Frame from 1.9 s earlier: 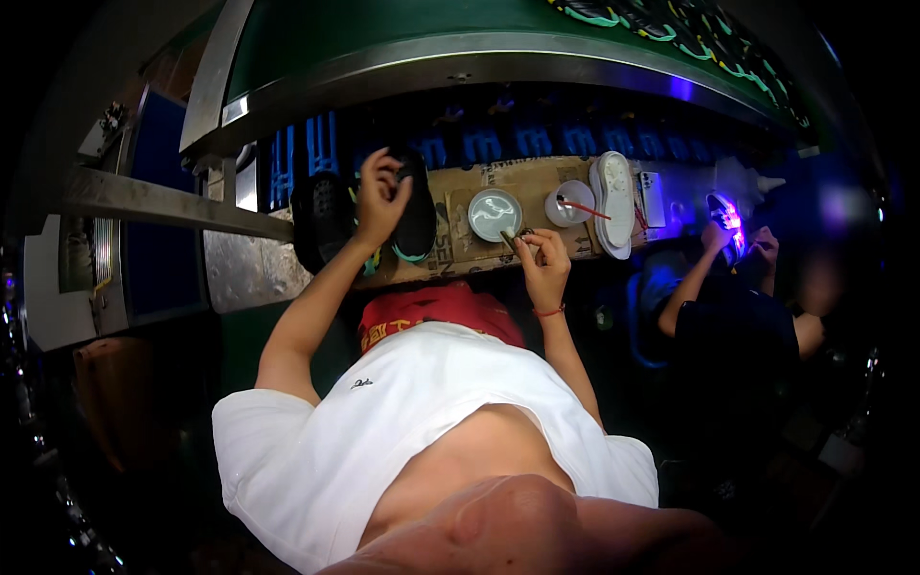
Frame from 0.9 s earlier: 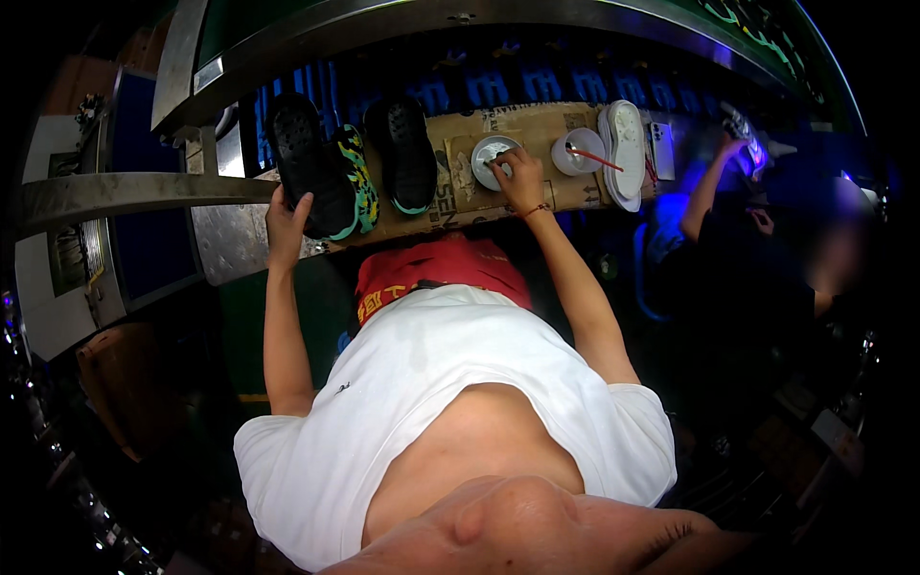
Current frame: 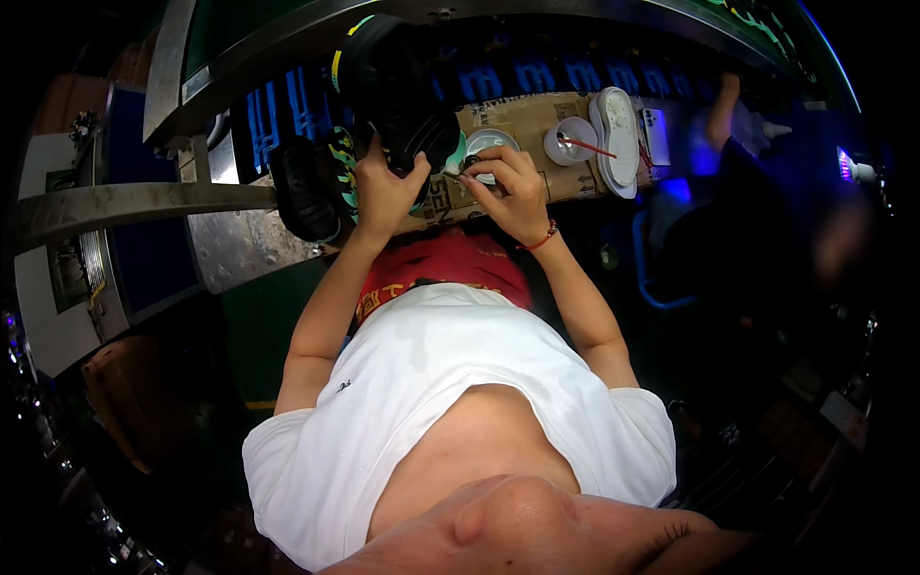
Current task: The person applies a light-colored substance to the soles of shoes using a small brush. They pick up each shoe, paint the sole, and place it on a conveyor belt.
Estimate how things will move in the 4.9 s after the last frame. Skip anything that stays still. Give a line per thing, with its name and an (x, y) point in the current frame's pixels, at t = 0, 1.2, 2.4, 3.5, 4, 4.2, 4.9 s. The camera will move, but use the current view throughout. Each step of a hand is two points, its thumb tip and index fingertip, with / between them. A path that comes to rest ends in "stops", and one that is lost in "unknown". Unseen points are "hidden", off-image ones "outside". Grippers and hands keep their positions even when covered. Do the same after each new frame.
small brush: (457, 174) (460, 170) (496, 166) (492, 154) (455, 172) (455, 170) (476, 155)
black shoe with teal and yellow trim: (399, 154) (399, 154) (399, 154) (381, 151) (394, 140) (395, 143) (400, 137)
left hand: (423, 154)/(405, 130) (431, 156)/(410, 126) (387, 163)/(373, 150) (405, 160)/(399, 143) (425, 151)/(411, 136) (427, 151)/(415, 135) (432, 152)/(421, 135)
right hand: (473, 176)/(477, 166) (475, 177)/(477, 168) (497, 170)/(502, 168) (497, 154)/(502, 152) (466, 177)/(472, 168) (467, 175)/(472, 167) (485, 165)/(489, 157)

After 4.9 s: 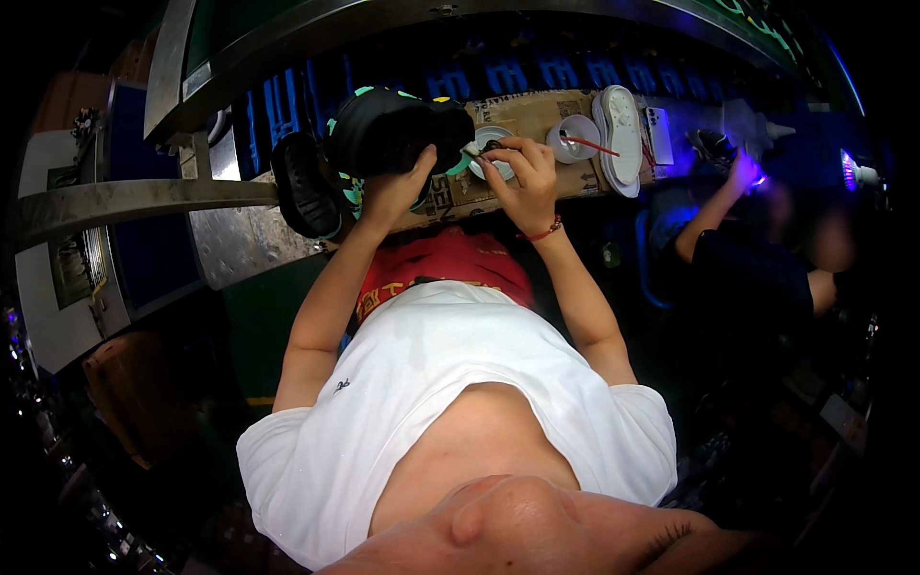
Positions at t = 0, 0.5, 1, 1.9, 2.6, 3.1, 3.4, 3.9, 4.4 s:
small brush: (477, 152) (463, 166) (483, 153) (607, 173) (500, 164) (486, 154) (488, 153) (463, 166) (451, 166)
black shoe with teal and yellow trim: (401, 134) (404, 136) (409, 133) outside hidden hidden hidden hidden hidden
black shoe with teal and yellow trim: hidden hidden hidden (397, 152) (397, 152) (390, 144) (368, 147) (383, 126) (393, 128)
left hand: (434, 149)/(423, 132) (436, 149)/(427, 134) (442, 149)/(435, 136) outside (386, 159)/(370, 137) (385, 157)/(367, 145) (385, 169)/(372, 151) (417, 154)/(404, 140) (430, 151)/(422, 139)
right hand: (487, 163)/(491, 155) (476, 173)/(481, 165) (492, 167)/(494, 159) (615, 183)/(621, 183) (504, 169)/(510, 167) (483, 159)/(487, 158) (487, 157)/(492, 156) (477, 169)/(483, 162) (465, 171)/(469, 163)

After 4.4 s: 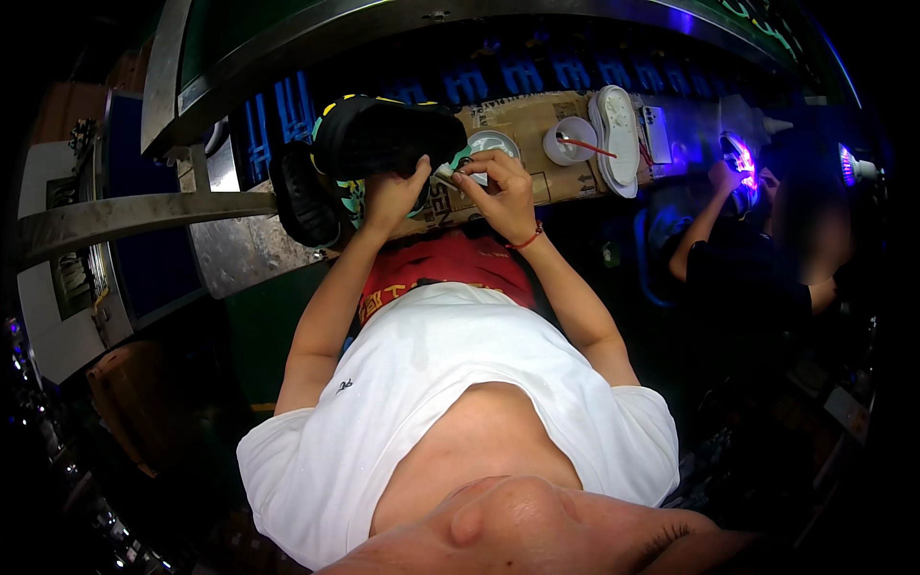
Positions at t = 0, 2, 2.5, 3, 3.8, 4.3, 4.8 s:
small brush: (448, 174) (520, 183) (496, 170) (491, 162) (488, 159) (474, 173) (453, 179)
black shoe with teal and yellow trim: (390, 138) outside hidden hidden hidden hidden hidden
black shoe with teal and yellow trim: (305, 197) (305, 197) (305, 197) (305, 197) (292, 180) (373, 120) (400, 111)
left hand: (427, 159)/(418, 147) outside (353, 191)/(333, 187) (300, 216)/(275, 207) (315, 199)/(293, 183) (402, 159)/(383, 136) (420, 156)/(400, 126)
right hand: (462, 178)/(466, 170) (530, 189)/(539, 183) (499, 172)/(505, 169) (492, 166)/(497, 164) (487, 165)/(491, 163) (486, 175)/(492, 168) (468, 185)/(471, 175)

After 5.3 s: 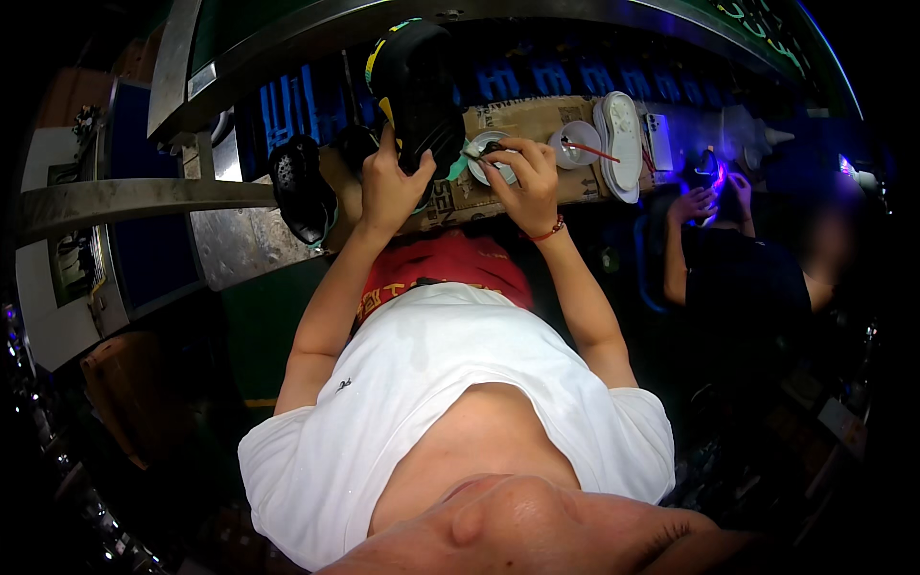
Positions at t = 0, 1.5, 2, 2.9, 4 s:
small brush: (476, 154) (509, 172) (490, 161) (465, 166) (474, 162)
black shoe with teal and yellow trim: (356, 151) (356, 151) (370, 171) (406, 125) (413, 127)
left hand: (428, 152)/(410, 121) (395, 150)/(368, 123) (364, 204)/(364, 194) (432, 149)/(424, 137) (444, 149)/(438, 137)
right hand: (488, 165)/(492, 155) (511, 175)/(517, 173) (488, 166)/(494, 165) (476, 175)/(482, 167) (485, 172)/(490, 164)

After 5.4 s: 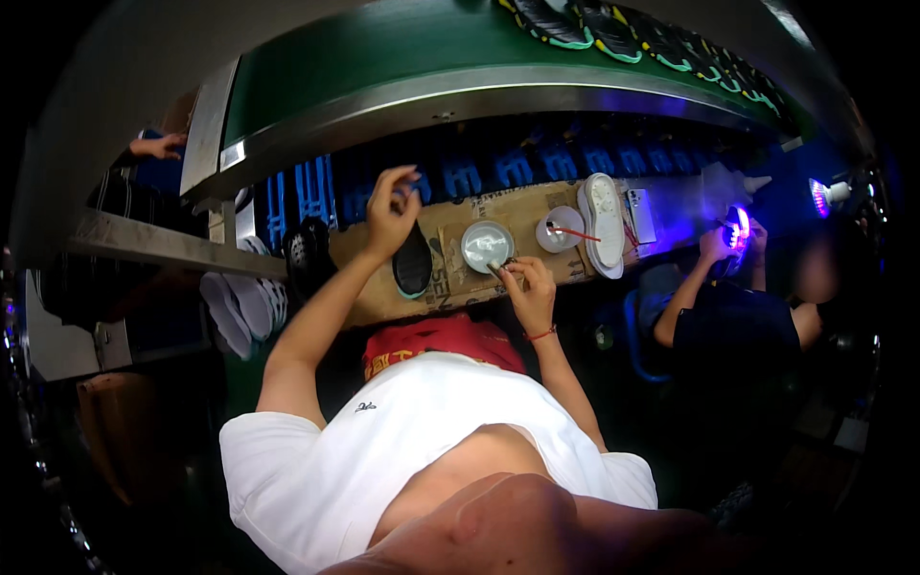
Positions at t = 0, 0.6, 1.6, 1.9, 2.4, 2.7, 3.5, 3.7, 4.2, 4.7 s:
small brush: (497, 269) (489, 247) (462, 254) (459, 255) (475, 236) (465, 254) (549, 226) (516, 248) (483, 250) (489, 247)
black shoe with teal and yellow trim: (309, 256) (312, 257) (415, 195) (418, 194) (423, 194) (426, 193) (538, 59) stops
black shoe with teal trim: (411, 259) (411, 259) (411, 259) (411, 259) (411, 259) (411, 259) (411, 259) (411, 259) (409, 248) (382, 242)
left hand: (416, 194)/(412, 169) (319, 288)/(289, 278) (428, 246)/(418, 227) (431, 245)/(419, 225) (434, 247)/(422, 222) (436, 244)/(423, 220) (508, 49)/(513, 40) (491, 122)/(481, 97) (400, 279)/(394, 271) (401, 267)/(396, 258)
right hand: (504, 274)/(510, 270) (488, 251)/(493, 249) (473, 265)/(477, 257) (471, 265)/(475, 258) (486, 247)/(488, 239) (480, 260)/(482, 251) (558, 237)/(566, 233) (523, 258)/(528, 253) (483, 255)/(487, 253) (490, 253)/(494, 251)

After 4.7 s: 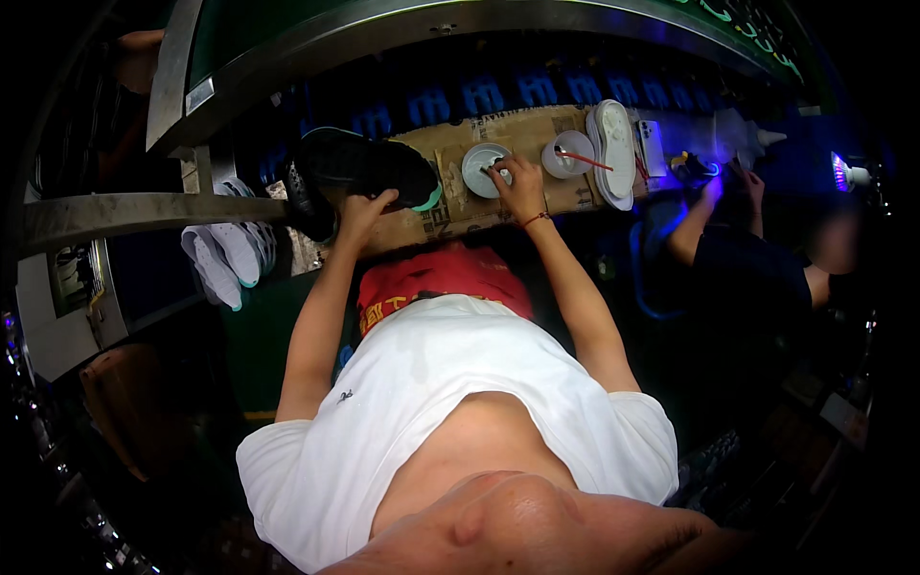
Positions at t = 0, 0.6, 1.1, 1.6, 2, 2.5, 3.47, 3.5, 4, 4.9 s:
small brush: (490, 170) (461, 179) (455, 179) (456, 182) (464, 171) (558, 164) (491, 173) (488, 172) (486, 172) (471, 171)
black shoe with teal trim: (371, 168) (389, 146) (397, 147) (401, 142) (403, 141) (486, 20) hidden hidden hidden hidden
black shoe with teal and yellow trim: (306, 204) (306, 204) (306, 204) (306, 204) (306, 204) (306, 204) (309, 196) (307, 195) (331, 183) (428, 114)
left hand: (394, 194)/(388, 184) (421, 169)/(408, 156) (428, 169)/(419, 156) (433, 167)/(422, 157) (433, 166)/(424, 154) (496, 55)/(476, 0) (309, 226)/(307, 232) (310, 226)/(308, 230) (354, 209)/(348, 194) (439, 167)/(429, 151)
right hand: (491, 176)/(496, 174) (472, 186)/(476, 178) (469, 183)/(473, 177) (472, 184)/(474, 178) (476, 177)/(480, 170) (564, 177)/(573, 175) (492, 176)/(498, 174) (489, 175)/(495, 173) (485, 174)/(490, 173) (480, 183)/(486, 178)

